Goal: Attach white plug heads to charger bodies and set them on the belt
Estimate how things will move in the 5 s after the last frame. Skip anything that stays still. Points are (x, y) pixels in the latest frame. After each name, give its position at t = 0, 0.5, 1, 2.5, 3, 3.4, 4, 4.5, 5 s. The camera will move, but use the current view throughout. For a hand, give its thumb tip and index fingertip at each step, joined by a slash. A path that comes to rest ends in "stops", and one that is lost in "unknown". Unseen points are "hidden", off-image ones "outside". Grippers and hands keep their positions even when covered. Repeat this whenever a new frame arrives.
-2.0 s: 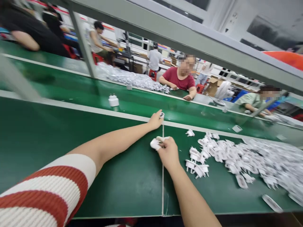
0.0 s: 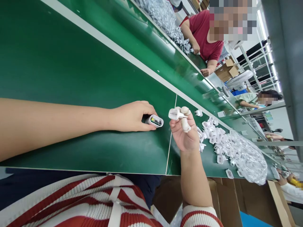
white charger body: (155, 121) (154, 120) (147, 119) (151, 122) (158, 118) (156, 120) (154, 122) (162, 119) (177, 122)
white two-pin plug head: (174, 114) (165, 118) (150, 118) (158, 120) (161, 104) (163, 99) (160, 103) (169, 100) (178, 111)
left hand: (156, 127)/(156, 124) (156, 127)/(156, 123) (155, 127)/(151, 124) (158, 125)/(159, 116) (166, 123)/(165, 115) (169, 110)/(168, 119) (157, 106)/(172, 122) (166, 112)/(164, 105) (164, 117)/(157, 104)
right hand: (179, 120)/(180, 112) (166, 122)/(173, 116) (158, 120)/(157, 112) (156, 118)/(163, 104) (159, 125)/(166, 109) unknown

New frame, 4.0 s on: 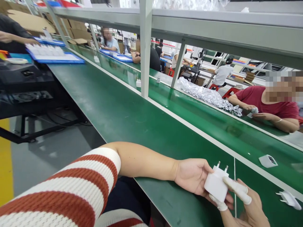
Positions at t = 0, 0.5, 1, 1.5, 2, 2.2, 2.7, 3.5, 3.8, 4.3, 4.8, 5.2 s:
white charger body: (216, 186) (223, 184) (234, 192) (205, 123) (197, 117) (197, 117) (197, 117) (197, 117) (197, 117) (197, 117) hidden hidden
white two-pin plug head: (220, 172) (227, 173) (236, 182) (207, 120) (198, 113) (198, 113) (198, 113) (198, 113) (198, 113) hidden hidden hidden
white charger body: (268, 161) (268, 161) (268, 161) (268, 161) (268, 161) (235, 142) (225, 161) (216, 181) (212, 178) (213, 179) (213, 179) (209, 177)
white two-pin plug head: hidden hidden hidden hidden (284, 203) (271, 195) (265, 197) (237, 186) (220, 176) (226, 180) (225, 177) (214, 176)
left hand: (211, 170)/(232, 195) (224, 180)/(219, 171) (220, 185)/(211, 168) (203, 124)/(195, 119) (228, 138)/(220, 124) (236, 144)/(231, 138) (214, 160)/(220, 150) (214, 188)/(215, 181) (215, 187)/(211, 182) (215, 188)/(214, 182) (215, 188)/(214, 183) (215, 187)/(211, 182)
right hand: (220, 195)/(227, 179) (223, 190)/(227, 175) (216, 187)/(225, 168) (261, 197)/(281, 199) (258, 194)/(258, 184) (251, 185)/(250, 180) (244, 185)/(246, 178) (231, 180)/(227, 170) (222, 179)/(224, 175) (224, 185)/(234, 180) (229, 184)/(231, 177) (221, 182)/(220, 175)

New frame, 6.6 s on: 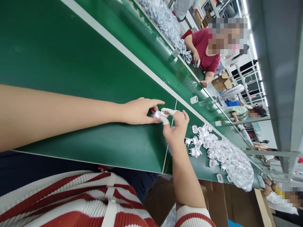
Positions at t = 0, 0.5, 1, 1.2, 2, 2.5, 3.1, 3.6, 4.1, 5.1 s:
white charger body: (158, 116) (197, 107) (179, 58) (190, 65) stops
white two-pin plug head: (162, 115) (206, 106) (186, 52) (199, 61) stops
white charger body: (194, 100) (194, 100) (194, 100) (194, 100) (180, 109) (169, 120) (163, 118) (161, 118) (158, 118) (167, 121)
white two-pin plug head: hidden hidden (190, 124) (195, 121) (217, 131) (189, 120) (171, 119) (165, 117) (162, 118) (172, 122)
left hand: (161, 121)/(165, 107) (166, 97)/(159, 90) (162, 54)/(143, 45) (177, 74)/(167, 53) (177, 111)/(174, 106) (166, 125)/(161, 120) (164, 123)/(160, 121) (164, 123)/(161, 121) (165, 120)/(159, 120) (163, 121)/(163, 116)
right hand: (165, 117)/(163, 112) (189, 121)/(196, 119) (182, 124)/(178, 119) (181, 122)/(180, 117) (182, 116)/(182, 109) (174, 119)/(174, 111) (170, 118)/(167, 114) (169, 117)/(167, 113) (169, 116)/(166, 110) (170, 120)/(185, 103)

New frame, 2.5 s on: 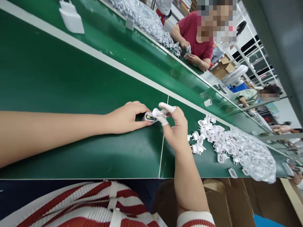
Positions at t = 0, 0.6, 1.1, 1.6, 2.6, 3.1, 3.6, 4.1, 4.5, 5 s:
white charger body: (150, 117) (142, 117) (136, 116) (134, 118) (142, 119) (120, 42) (102, 27) (73, 3) (73, 3) hidden
white two-pin plug head: (157, 113) (140, 115) (140, 115) (136, 117) (144, 118) (120, 31) (98, 12) outside outside hidden
white charger body: (208, 103) (208, 103) (208, 103) (208, 103) (208, 103) (208, 103) (208, 103) (181, 74) (159, 104) (152, 124)
white two-pin plug head: hidden hidden hidden hidden hidden (184, 139) (167, 117) (175, 115) (174, 117) (160, 119)
left hand: (153, 123)/(150, 119) (152, 122)/(150, 120) (152, 122)/(150, 120) (153, 118)/(148, 120) (152, 121)/(152, 115) (126, 52)/(120, 46) (134, 56)/(125, 28) (178, 83)/(176, 79) (160, 108)/(163, 98) (155, 129)/(150, 125)
right hand: (161, 115)/(158, 106) (156, 115)/(151, 111) (155, 115)/(151, 111) (156, 113)/(151, 108) (157, 118)/(171, 96) (188, 140)/(184, 129) (168, 115)/(162, 113) (170, 111)/(171, 109) (166, 117)/(170, 109) (159, 119)/(160, 114)

